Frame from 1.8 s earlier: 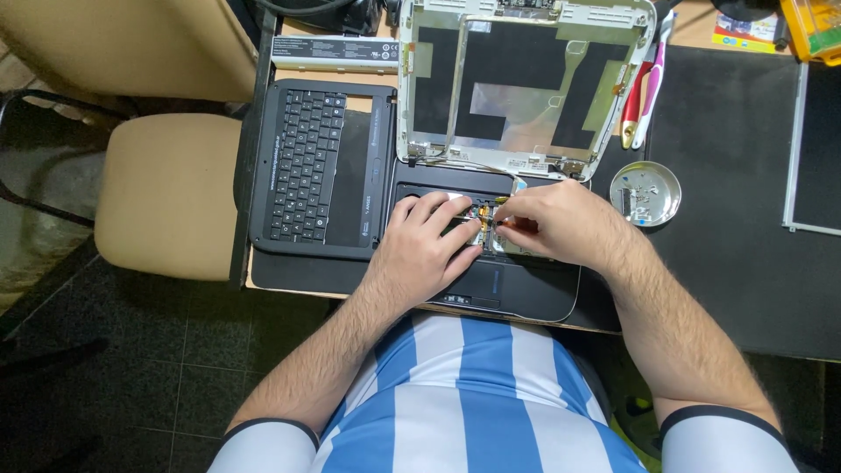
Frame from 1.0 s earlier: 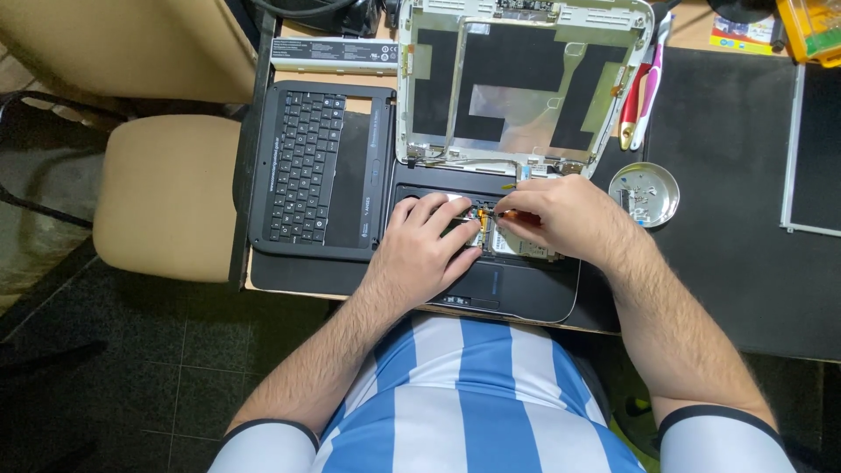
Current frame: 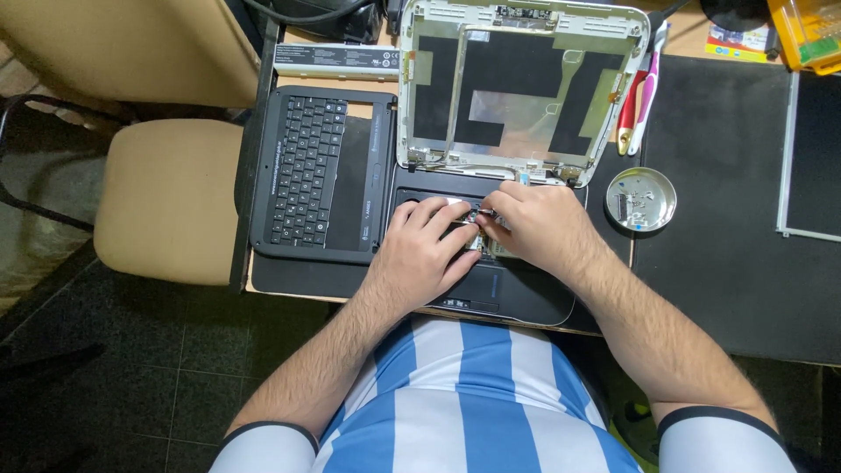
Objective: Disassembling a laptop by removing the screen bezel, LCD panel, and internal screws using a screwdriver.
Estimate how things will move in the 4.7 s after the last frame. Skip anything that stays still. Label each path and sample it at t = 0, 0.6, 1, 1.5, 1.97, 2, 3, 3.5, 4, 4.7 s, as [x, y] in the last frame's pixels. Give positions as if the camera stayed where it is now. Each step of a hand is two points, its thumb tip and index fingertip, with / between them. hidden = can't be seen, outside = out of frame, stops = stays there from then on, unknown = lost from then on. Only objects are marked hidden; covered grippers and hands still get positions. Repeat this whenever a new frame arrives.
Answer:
orange-handled screwdriver: [491, 214] [488, 216] [488, 216] [487, 216] [523, 192] [523, 191] [545, 187] [513, 182] [507, 190] [503, 196]
right hand: [488, 222]/[494, 209] [487, 229]/[492, 211] [486, 225]/[494, 212] [484, 221]/[493, 212] [529, 191]/[495, 157] [527, 192]/[496, 153] [520, 194]/[541, 158] [501, 194]/[522, 153] [496, 198]/[508, 172] [493, 202]/[496, 188]

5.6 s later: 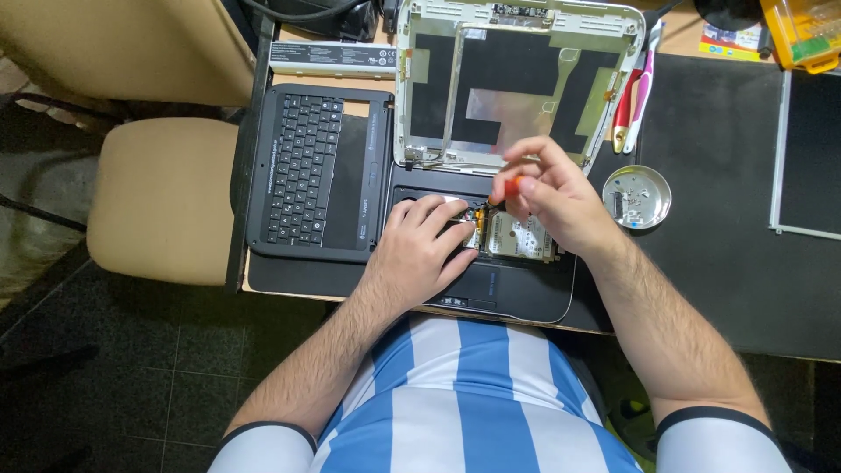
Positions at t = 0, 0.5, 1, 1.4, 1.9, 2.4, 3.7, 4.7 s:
right hand: [520, 181]/[502, 154] [504, 193]/[506, 179] [513, 179]/[487, 180] [514, 176]/[483, 179] [493, 206]/[490, 176] [498, 187]/[484, 166] [509, 189]/[477, 156] [488, 194]/[479, 182]

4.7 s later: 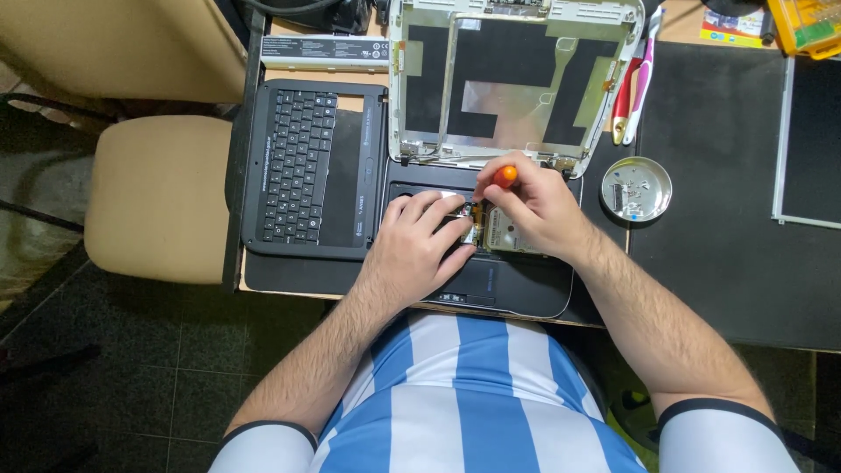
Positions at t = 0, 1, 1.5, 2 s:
orange-handled screwdriver: [499, 181] [505, 177] [505, 177] [631, 155]
right hand: [485, 188]/[476, 176] [493, 179]/[486, 171] [492, 179]/[487, 170] [648, 153]/[626, 142]

